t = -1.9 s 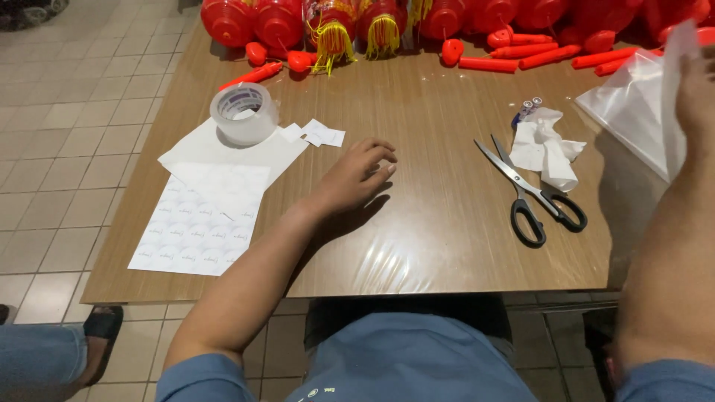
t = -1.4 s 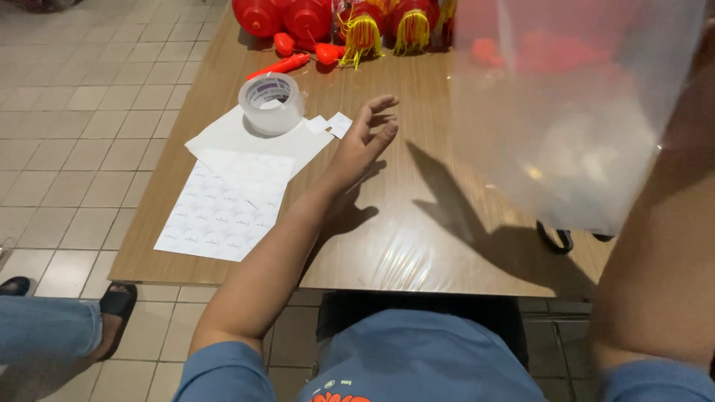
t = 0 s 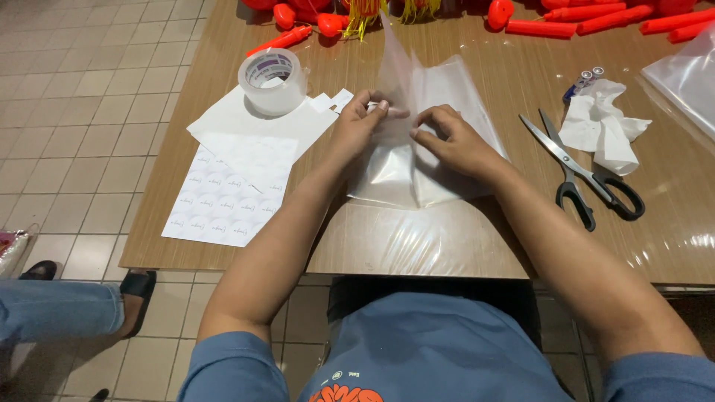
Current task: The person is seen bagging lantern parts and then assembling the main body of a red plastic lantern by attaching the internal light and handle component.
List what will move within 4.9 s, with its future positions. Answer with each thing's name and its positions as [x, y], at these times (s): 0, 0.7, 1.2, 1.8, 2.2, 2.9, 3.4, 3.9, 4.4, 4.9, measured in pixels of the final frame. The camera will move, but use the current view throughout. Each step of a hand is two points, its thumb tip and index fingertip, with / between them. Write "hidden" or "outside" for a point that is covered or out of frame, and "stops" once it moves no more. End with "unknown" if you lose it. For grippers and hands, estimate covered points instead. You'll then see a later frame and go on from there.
clear plastic bag: [422, 140] [432, 152] [431, 143] [430, 138] [428, 160] [424, 162] [424, 163] [426, 161] [423, 166] [423, 166]
left hand: [389, 104]/[395, 99] [396, 114]/[400, 108] [387, 103]/[391, 99] [374, 107]/[367, 94] [432, 142]/[418, 137] [412, 147]/[412, 151] [410, 147]/[408, 154] [407, 143]/[406, 151] [422, 141]/[416, 114] [431, 148]/[437, 112]
right hand: [414, 135]/[417, 123] [422, 123]/[417, 124] [444, 107]/[439, 109] [476, 89]/[473, 97] [435, 119]/[429, 124] [431, 131]/[429, 135] [441, 125]/[439, 130] [497, 86]/[495, 95] [454, 105]/[448, 110] [445, 106]/[434, 114]

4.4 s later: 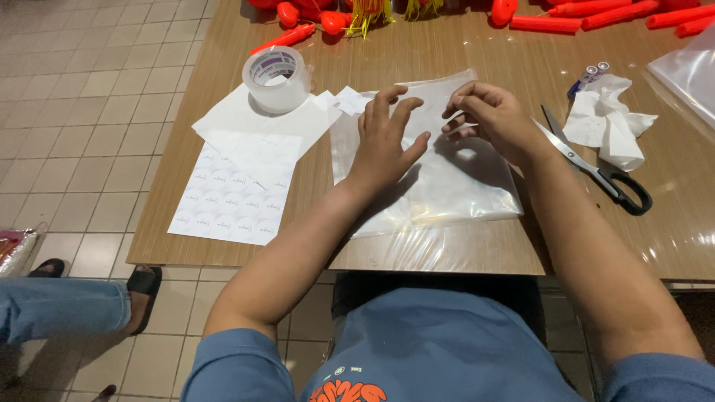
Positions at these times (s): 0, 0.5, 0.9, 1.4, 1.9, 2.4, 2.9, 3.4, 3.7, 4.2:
left hand: [425, 135]/[420, 109] [434, 142]/[440, 107] [429, 137]/[434, 97] [409, 118]/[422, 98] [422, 129]/[433, 104] [419, 123]/[428, 106] [421, 126]/[425, 108] [423, 128]/[424, 102] [428, 130]/[435, 98] [407, 107]/[415, 103]
right hand: [457, 99]/[451, 104] [449, 100]/[438, 109] [451, 100]/[434, 106] [442, 103]/[442, 101] [432, 120]/[427, 120] [427, 132]/[419, 126] [423, 136]/[414, 123] [423, 139]/[411, 120] [428, 138]/[417, 102] [429, 144]/[414, 114]

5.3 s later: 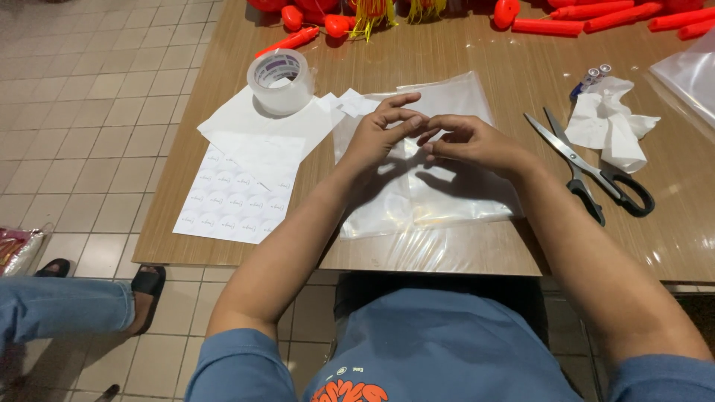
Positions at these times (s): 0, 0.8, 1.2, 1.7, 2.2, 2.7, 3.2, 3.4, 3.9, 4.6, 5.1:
left hand: [421, 118]/[426, 117] [404, 99]/[431, 94] [429, 130]/[450, 130] [425, 121]/[440, 106] [428, 125]/[434, 106] [425, 123]/[424, 121] [422, 115]/[419, 119] [412, 106]/[409, 111] [425, 118]/[421, 122] [426, 124]/[426, 114] [423, 125]/[423, 121]
right hand: [423, 149]/[412, 134] [451, 94]/[417, 120] [439, 115]/[432, 116] [438, 118]/[428, 114] [431, 121]/[422, 126] [426, 122]/[423, 125] [425, 116]/[415, 128] [433, 106]/[413, 125] [423, 130]/[416, 126] stops

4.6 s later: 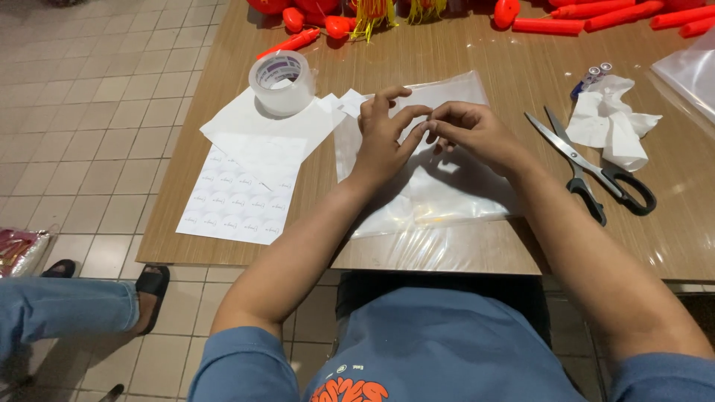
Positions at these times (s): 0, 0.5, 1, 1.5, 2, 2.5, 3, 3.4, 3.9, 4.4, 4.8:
left hand: [426, 124]/[426, 114] [423, 125]/[423, 121] [419, 122]/[415, 125] [414, 114]/[413, 118] [421, 129]/[413, 132] [422, 130]/[414, 133] [421, 131]/[414, 133] [422, 133]/[415, 131] [415, 124]/[413, 128] [420, 122]/[422, 125] [413, 116]/[416, 114]
right hand: [425, 125]/[421, 125] [424, 130]/[416, 128] [424, 131]/[418, 123] [427, 130]/[422, 128] [422, 131]/[418, 131] [422, 132]/[419, 131] [423, 129]/[417, 128] [423, 126]/[415, 127] [427, 121]/[419, 126] [433, 112]/[423, 122] [436, 110]/[428, 114]

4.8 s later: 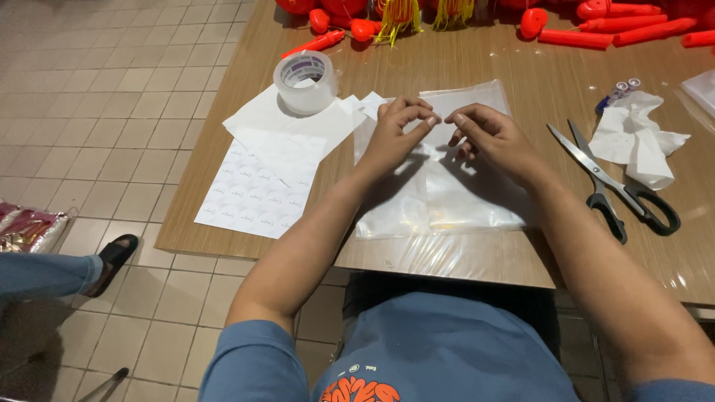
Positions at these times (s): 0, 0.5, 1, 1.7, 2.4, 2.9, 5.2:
red lantern with yellow tassel: hidden hidden hidden hidden hidden outside [582, 23]
left hand: [434, 122]/[437, 120] [240, 33]/[236, 44] [220, 84]/[233, 85] [430, 43]/[433, 58] [457, 147]/[455, 137] [462, 151]/[461, 140] [402, 67]/[393, 79]
right hand: [458, 117]/[449, 121] [461, 118]/[449, 125] [460, 119]/[448, 127] [474, 112]/[470, 104] outside outside [588, 24]/outside

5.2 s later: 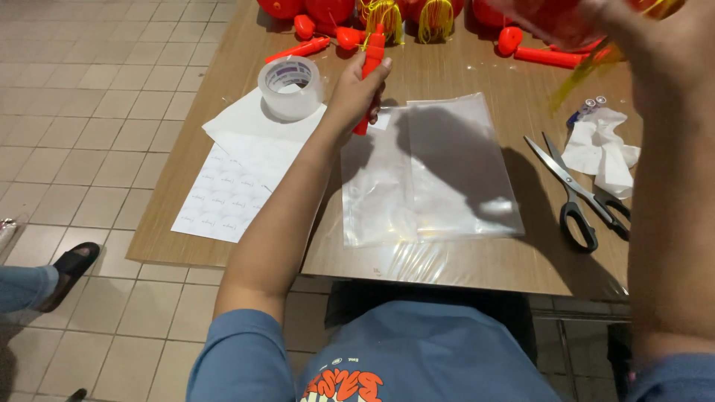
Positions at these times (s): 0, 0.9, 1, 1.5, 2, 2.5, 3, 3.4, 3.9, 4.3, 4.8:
red lantern with yellow tassel: [564, 17] [480, 55] [485, 57] [492, 57] stops
red lantern handle stick: [370, 78] [411, 121] [417, 116] [446, 131] [447, 130] [442, 139] [441, 147] [438, 145] [440, 141] [438, 151] [440, 144]
left hand: [391, 61]/[382, 72] [420, 119]/[422, 106] [424, 120]/[425, 105] [454, 151]/[447, 136] [445, 153]/[443, 134] [456, 154]/[439, 162] [464, 148]/[448, 160] [455, 156]/[450, 151] [449, 154]/[440, 136] [456, 149]/[448, 169] [457, 151]/[445, 157]
right hand: [569, 20]/outside [506, 68]/[535, 29] [510, 65]/[538, 35] [446, 100]/[462, 133] [461, 100]/[466, 130] [450, 102]/[463, 136] [442, 113]/[456, 140] [439, 117]/[449, 142] [449, 110]/[459, 140] stops

